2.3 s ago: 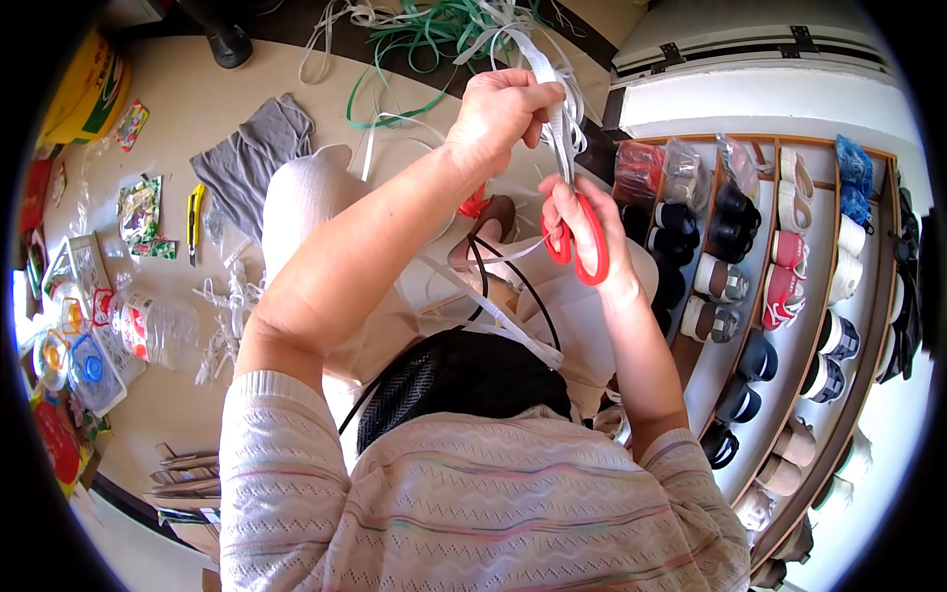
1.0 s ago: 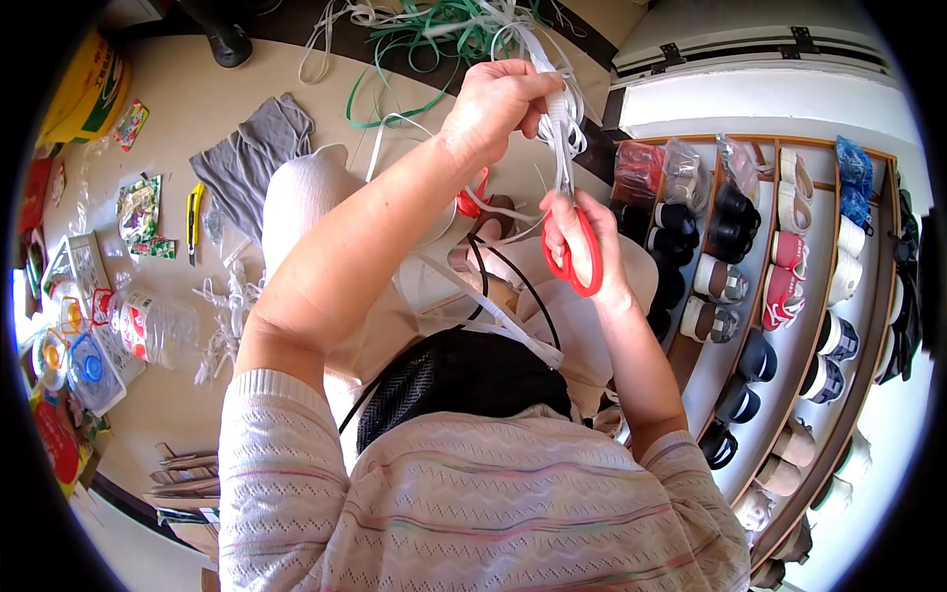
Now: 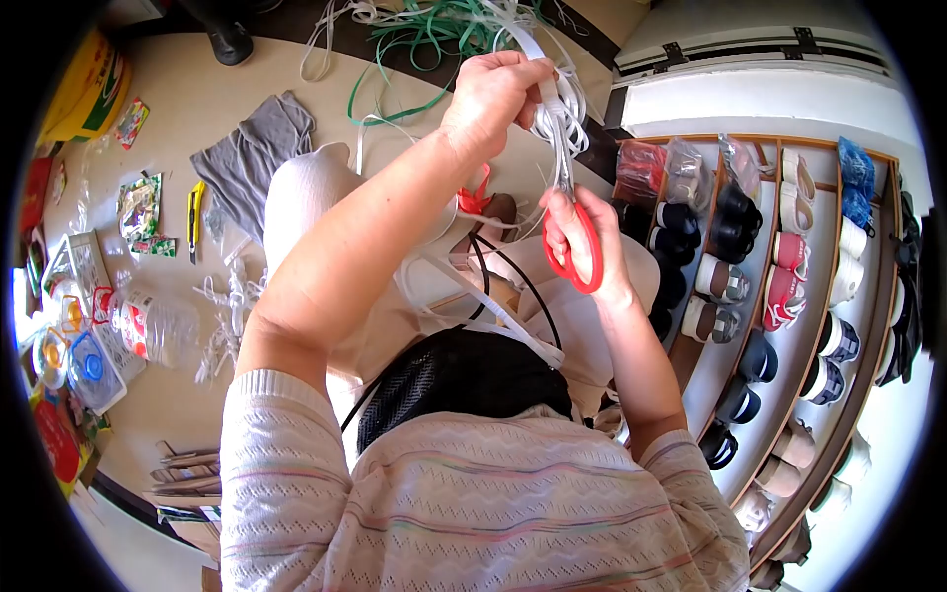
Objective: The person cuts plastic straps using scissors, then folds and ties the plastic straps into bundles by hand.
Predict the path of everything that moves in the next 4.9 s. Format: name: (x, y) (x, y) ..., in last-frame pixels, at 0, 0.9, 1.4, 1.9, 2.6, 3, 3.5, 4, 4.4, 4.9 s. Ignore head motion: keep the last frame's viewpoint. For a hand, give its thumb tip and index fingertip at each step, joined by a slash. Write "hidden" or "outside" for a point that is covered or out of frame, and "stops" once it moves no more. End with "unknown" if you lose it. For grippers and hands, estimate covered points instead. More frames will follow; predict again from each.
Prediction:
left hand: (552, 67)/(550, 82) (559, 77)/(551, 88) (567, 89)/(553, 101) (559, 80)/(548, 91) (561, 80)/(550, 92) (564, 81)/(550, 95) (556, 75)/(547, 86) (562, 83)/(551, 96) (559, 66)/(546, 82) (560, 78)/(548, 91)
right hand: (555, 196)/(546, 210) (557, 191)/(547, 204) (562, 178)/(550, 195) (564, 184)/(551, 200) stops

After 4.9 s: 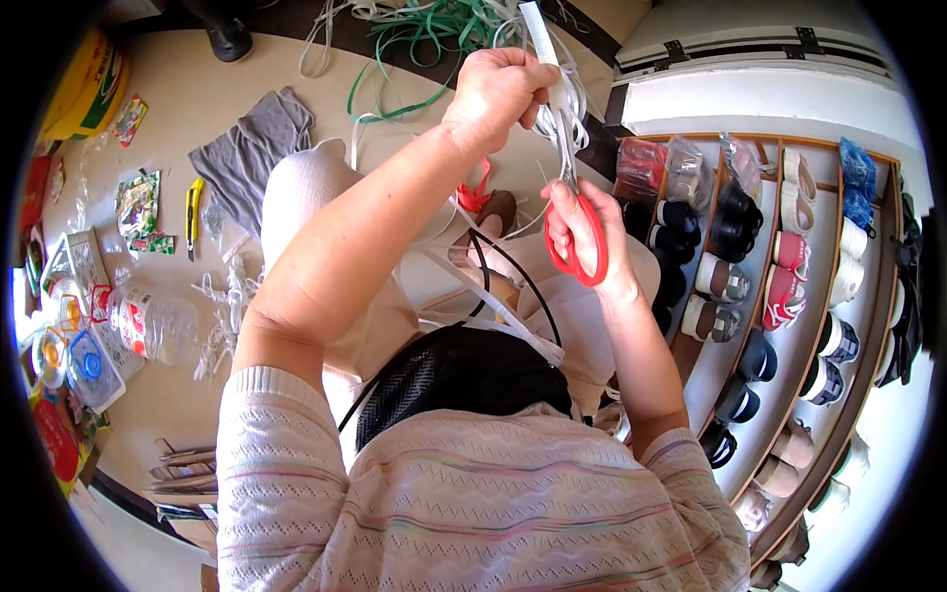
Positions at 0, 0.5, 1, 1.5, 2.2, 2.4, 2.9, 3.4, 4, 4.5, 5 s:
red-handled scissors: (574, 210) (573, 205) (571, 209) (573, 207) (574, 205) (572, 207) (576, 206) (582, 211) (580, 216) (720, 294) (739, 393)
white plastic strap: (555, 89) (558, 89) (555, 89) (558, 94) (560, 108) (556, 105) (561, 107) (575, 134) (577, 146) (546, 262) (498, 255)
left hand: (561, 74)/(549, 87) (561, 74)/(550, 86) (558, 76)/(546, 89) (564, 90)/(553, 103) (565, 91)/(556, 103) (558, 86)/(550, 97) (560, 88)/(565, 101) (581, 98)/(597, 119) (593, 130)/(600, 137) (548, 156)/(561, 139) (506, 133)/(519, 116)
right hand: (558, 185)/(551, 203) (557, 179)/(548, 194) (556, 185)/(545, 200) (557, 183)/(545, 197) (557, 183)/(545, 197) (558, 182)/(545, 200) (562, 179)/(547, 197) (581, 183)/(557, 199) (583, 196)/(563, 206) (754, 308)/(747, 296) (753, 393)/(750, 401)

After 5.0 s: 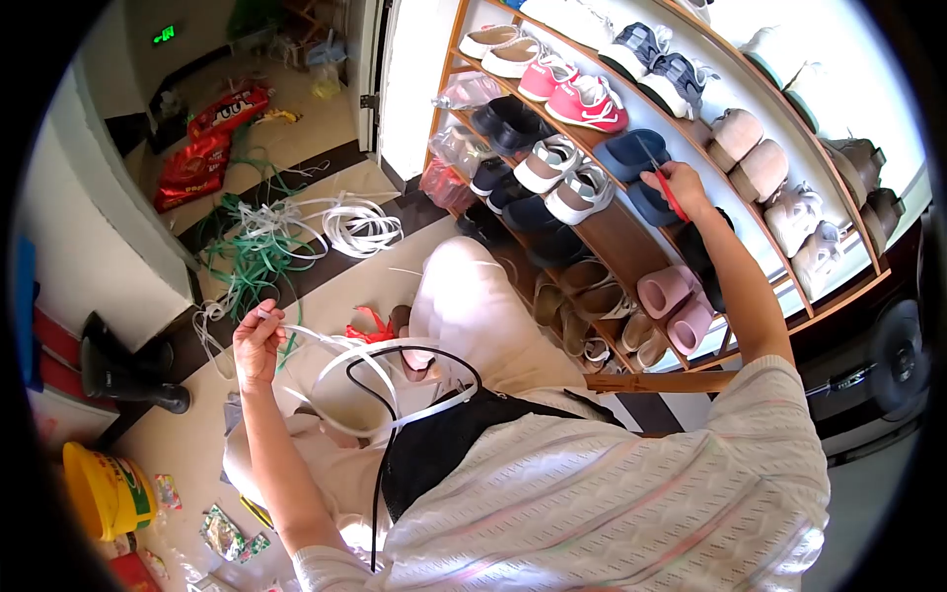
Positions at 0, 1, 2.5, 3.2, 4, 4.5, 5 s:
red-handled scissors: (664, 186) (664, 191) hidden hidden (707, 225) stops
white plastic strap: (348, 363) (323, 424) (315, 395) (278, 326) (388, 91) (469, 201) (465, 172)
left hand: (272, 315)/(271, 301) (186, 315)/(180, 280) unknown
right hand: (641, 177)/(658, 181) (642, 170)/(646, 169) outside outside (443, 75)/(393, 108) (460, 38)/(424, 58) (494, 24)/(458, 39)

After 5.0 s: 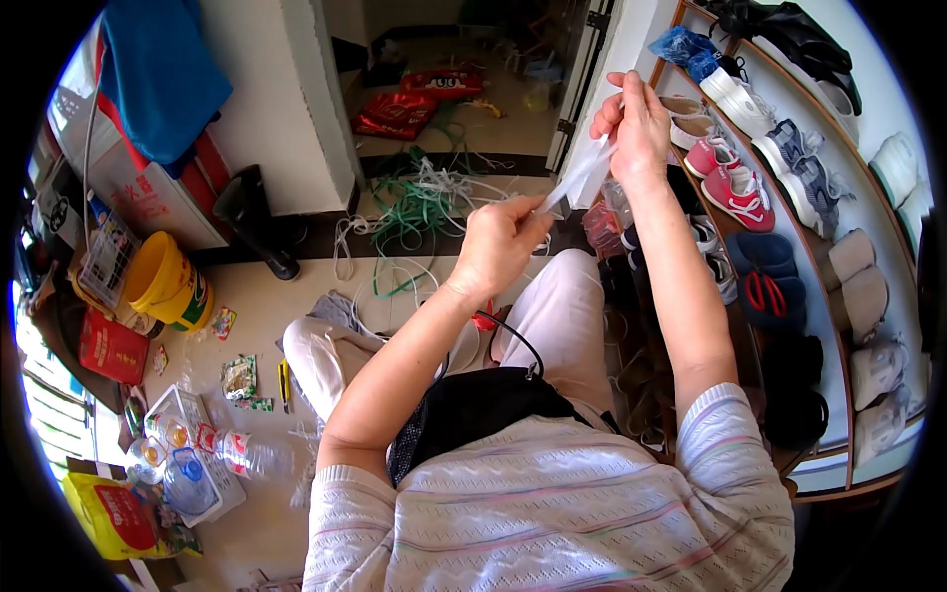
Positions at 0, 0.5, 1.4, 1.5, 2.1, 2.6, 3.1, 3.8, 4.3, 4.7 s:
white plastic strap: (580, 175) (534, 206) (504, 262) (513, 260) (567, 173) (572, 160) (429, 293) (556, 167) (569, 186) (454, 256)
left hand: (545, 221)/(538, 204) (520, 210)/(523, 194) (525, 118)/(536, 113) (530, 112)/(543, 108) (551, 222)/(551, 248) (506, 187)/(497, 191) (536, 163)/(527, 160) (551, 210)/(537, 190) (548, 236)/(527, 253) (542, 203)/(514, 208)
right hand: (624, 74)/(602, 80) (544, 207)/(548, 203) (518, 161)/(513, 138) (531, 148)/(516, 131) (594, 121)/(574, 129) (637, 145)/(622, 100) (512, 195)/(516, 194) (560, 129)/(540, 153) (600, 110)/(599, 101) (530, 210)/(531, 192)

